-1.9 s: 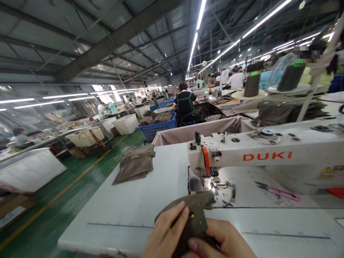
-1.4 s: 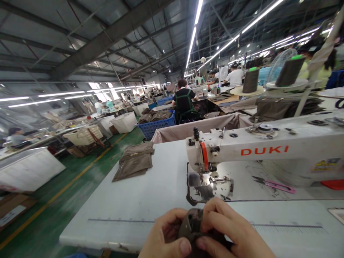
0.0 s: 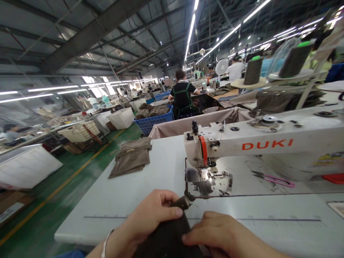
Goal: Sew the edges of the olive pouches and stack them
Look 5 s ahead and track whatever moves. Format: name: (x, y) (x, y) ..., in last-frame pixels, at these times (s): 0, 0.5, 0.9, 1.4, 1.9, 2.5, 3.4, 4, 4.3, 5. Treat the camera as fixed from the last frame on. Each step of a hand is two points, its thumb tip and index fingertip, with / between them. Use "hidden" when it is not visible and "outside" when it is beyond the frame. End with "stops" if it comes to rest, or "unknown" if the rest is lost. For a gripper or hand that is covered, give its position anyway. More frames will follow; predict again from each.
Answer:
olive zippered pouch: (168, 235) (182, 184) (181, 184) (180, 185) (179, 183) (181, 182) (182, 178) (181, 178) (182, 178) (180, 172)
left hand: (185, 213)/(183, 211) (197, 166)/(196, 166) (195, 183)/(203, 175) (197, 183)/(203, 176) (196, 184)/(203, 176) (194, 188)/(203, 180) (187, 191)/(194, 172) (204, 194)/(209, 193) (205, 194)/(208, 196) (201, 188)/(205, 188)
right hand: (201, 247)/(182, 248) (206, 187)/(199, 186) (207, 195)/(198, 189) (206, 197)/(200, 189) (209, 193)/(199, 190) (214, 191)/(209, 188) (214, 197)/(204, 196) (214, 200)/(207, 201) (218, 198)/(209, 198) (215, 192)/(203, 187)

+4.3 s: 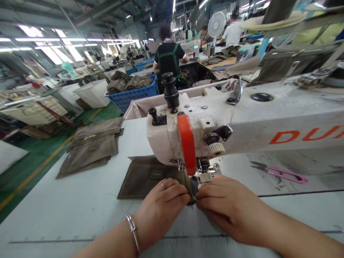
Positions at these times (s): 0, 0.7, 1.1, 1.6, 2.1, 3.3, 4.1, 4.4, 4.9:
olive zippered pouch: (157, 179) (155, 169) (156, 159) (156, 156) (161, 213) (158, 225) (168, 226) stops
left hand: (189, 201)/(193, 201) (183, 192)/(190, 190) (183, 176)/(187, 177) (180, 169)/(184, 170) (182, 185)/(191, 183) outside outside outside outside
right hand: (207, 209)/(195, 209) (203, 198)/(186, 192) (201, 190)/(187, 179) (199, 190)/(187, 180) (203, 192)/(189, 186) unknown

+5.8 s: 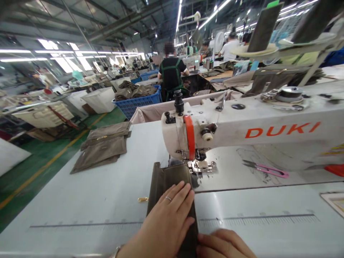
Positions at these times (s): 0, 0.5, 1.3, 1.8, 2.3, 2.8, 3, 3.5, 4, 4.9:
olive zippered pouch: (172, 208) (172, 190) (170, 166) (166, 150) (165, 148) (158, 180) (158, 183) (164, 195) (163, 194) (163, 167)
left hand: (195, 219)/(196, 194) (192, 228)/(194, 224) (184, 196)/(191, 193) (183, 173)/(187, 173) (181, 168)/(186, 167) (185, 196)/(184, 178) (185, 216)/(185, 183) (188, 212)/(191, 199) (195, 214)/(194, 199) (182, 180)/(186, 172)

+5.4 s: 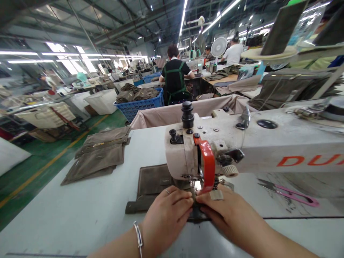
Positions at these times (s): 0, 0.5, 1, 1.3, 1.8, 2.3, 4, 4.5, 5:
olive zippered pouch: (163, 189) (163, 184) (163, 179) (163, 179) (163, 179) (163, 180) hidden hidden hidden
olive zippered pouch: (95, 163) (95, 163) (95, 163) (95, 163) (95, 163) (95, 163) (83, 165) (102, 175) (125, 187)
left hand: (194, 207)/(198, 202) (193, 196)/(197, 196) (191, 188)/(193, 190) (190, 188)/(193, 189) (190, 189)/(194, 188) (190, 189)/(193, 189) (91, 180)/(96, 171) unknown
right hand: (206, 207)/(195, 203) (203, 198)/(194, 197) (203, 193)/(196, 193) stops

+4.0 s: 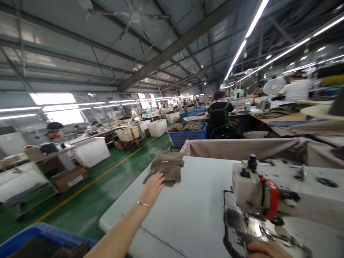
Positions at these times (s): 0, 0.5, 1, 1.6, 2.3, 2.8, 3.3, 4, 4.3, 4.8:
olive zippered pouch: (163, 173) (177, 184) (194, 200) outside outside (213, 239) (225, 225) (224, 220) stops

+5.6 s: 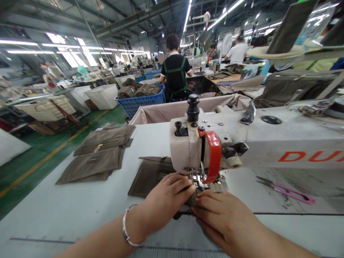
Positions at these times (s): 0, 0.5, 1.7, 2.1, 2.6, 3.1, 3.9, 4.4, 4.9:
olive zippered pouch: (162, 181) (164, 178) (163, 177) (162, 174) (163, 164) (163, 162) (161, 219) (175, 219) (164, 219)
left hand: (188, 200)/(198, 192) (190, 204)/(197, 201) (193, 203)/(196, 202) (189, 201)/(196, 199) (189, 183)/(191, 185) (187, 176)/(191, 176) (180, 193)/(193, 196) (180, 198)/(180, 189) unknown
right hand: (201, 217)/(192, 216) (209, 215)/(198, 210) (211, 214)/(194, 202) (209, 212)/(192, 201) (204, 199)/(192, 184) (204, 198)/(193, 187) (203, 217)/(186, 202) (206, 215)/(192, 204) (200, 209)/(189, 200)

